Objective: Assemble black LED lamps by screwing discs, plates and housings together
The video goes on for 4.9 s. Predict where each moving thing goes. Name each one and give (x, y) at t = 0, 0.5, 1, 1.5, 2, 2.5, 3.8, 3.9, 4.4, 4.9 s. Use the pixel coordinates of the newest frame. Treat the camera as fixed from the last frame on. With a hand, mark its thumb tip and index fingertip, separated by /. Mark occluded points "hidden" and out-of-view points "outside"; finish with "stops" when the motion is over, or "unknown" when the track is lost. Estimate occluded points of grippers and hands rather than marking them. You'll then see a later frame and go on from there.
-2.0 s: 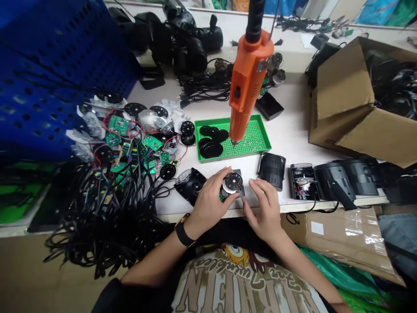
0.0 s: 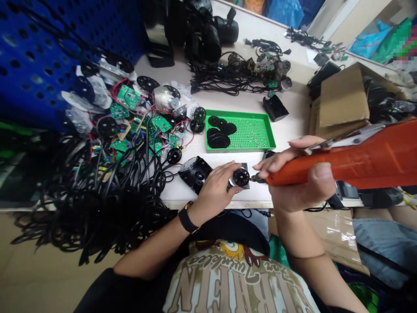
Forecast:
orange electric screwdriver: (355, 163) (344, 165) (319, 153) (322, 154) (329, 155) (324, 154) (343, 150) (341, 150) (325, 148) (337, 160)
lamp module with silver plate on black base: (241, 179) (241, 179) (241, 180) (243, 180) (242, 181) (242, 181) (251, 187) (251, 187) (249, 177) (246, 175)
left hand: (240, 185)/(242, 166) (243, 186)/(242, 167) (240, 184)/(241, 168) (241, 185)/(241, 168) (242, 186)/(242, 166) (246, 185)/(244, 168) (223, 140)/(227, 130) (230, 143)/(233, 135) (245, 181)/(245, 167) (244, 181)/(245, 168)
right hand: (311, 165)/(296, 146) (285, 167)/(279, 152) (272, 159)/(271, 147) (269, 157)/(267, 149) (270, 161)/(275, 150) (273, 160)/(273, 140) (310, 160)/(308, 152) (306, 158)/(304, 151) (290, 151)/(284, 143) (291, 157)/(291, 151)

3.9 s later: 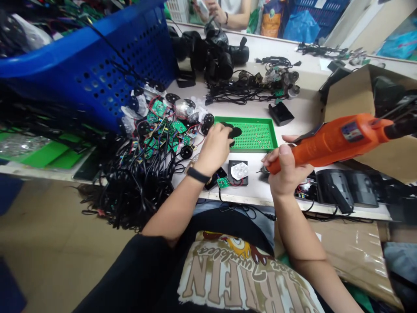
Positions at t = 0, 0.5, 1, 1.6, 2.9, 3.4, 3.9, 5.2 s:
orange electric screwdriver: (329, 143) (311, 139) (309, 144) (297, 150) (284, 147) (284, 147) (284, 147) (282, 151)
lamp module with silver plate on black base: (238, 172) (241, 168) (237, 165) (236, 164) (237, 159) (237, 157) (237, 157) (231, 172)
left hand: (232, 143)/(234, 136) (244, 176)/(244, 164) (243, 176)/(244, 164) (245, 179)/(243, 164) (239, 177)/(241, 162) (237, 173)/(240, 161) (237, 173)/(241, 160) (233, 182)/(233, 170)
right hand: (280, 146)/(285, 142) (268, 140)/(270, 137) (269, 146)/(272, 142) (269, 152)/(273, 143) (269, 147)/(273, 141) unknown

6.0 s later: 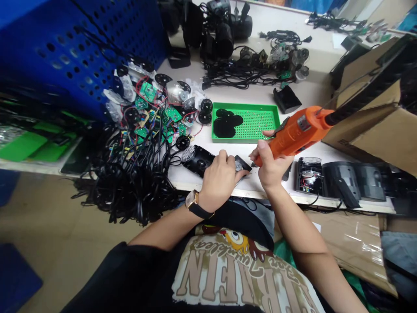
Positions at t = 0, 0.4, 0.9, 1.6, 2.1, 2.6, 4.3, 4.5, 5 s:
orange electric screwdriver: (295, 135) (303, 142) (331, 141) (327, 138) (318, 135) (317, 126) (301, 138) (300, 137) (286, 134)
left hand: (244, 171)/(232, 164) (249, 167)/(243, 159) (242, 169)/(249, 164) (239, 169)/(246, 160) (245, 186)/(248, 177) (236, 173)/(239, 169) (242, 170)/(245, 164) stops
right hand: (260, 140)/(265, 135) (266, 146)/(270, 143) (280, 146)/(284, 140) (274, 142)/(278, 135) (264, 143)/(270, 136) (263, 138)/(268, 134) (251, 144)/(257, 136) (248, 143)/(255, 138) (304, 154)/(257, 132)

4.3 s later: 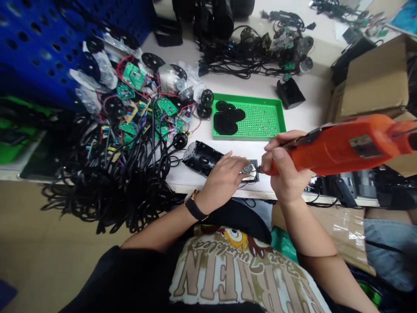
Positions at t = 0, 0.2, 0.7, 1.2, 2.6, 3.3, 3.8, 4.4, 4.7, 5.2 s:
orange electric screwdriver: (336, 148) (334, 147) (319, 142) (316, 143) (330, 138) (355, 171) (321, 160) (321, 159) (322, 158) (318, 158)
right hand: (273, 150)/(277, 140) (268, 149)/(274, 141) (350, 172)/(278, 136) (259, 157)/(264, 146) (272, 143)/(277, 133) (290, 167)/(298, 138) (260, 164)/(270, 139) unknown

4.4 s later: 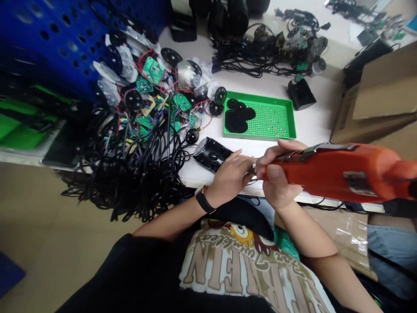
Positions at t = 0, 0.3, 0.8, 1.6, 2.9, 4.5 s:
orange electric screwdriver: (341, 160) (342, 159) (338, 159) (353, 160) (372, 138) (324, 141)

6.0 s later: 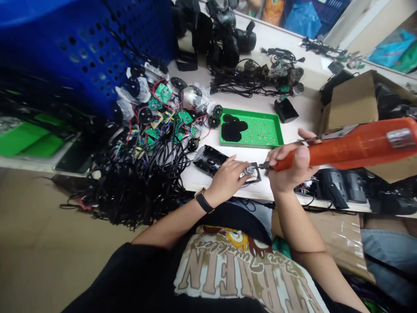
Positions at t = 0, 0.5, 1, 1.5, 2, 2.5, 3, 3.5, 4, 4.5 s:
orange electric screwdriver: (349, 148) (302, 149) (299, 149) (307, 150) (302, 145) (300, 143) (308, 142) (303, 145) (301, 146) (292, 129)
right hand: (295, 148)/(292, 145) (263, 154)/(261, 152) (259, 156)/(256, 152) (264, 155)/(262, 157) (259, 152)/(260, 150) (255, 151)/(260, 145) (262, 150)/(266, 142) (257, 152)/(258, 154) (257, 153)/(255, 152) (260, 139)/(261, 140)

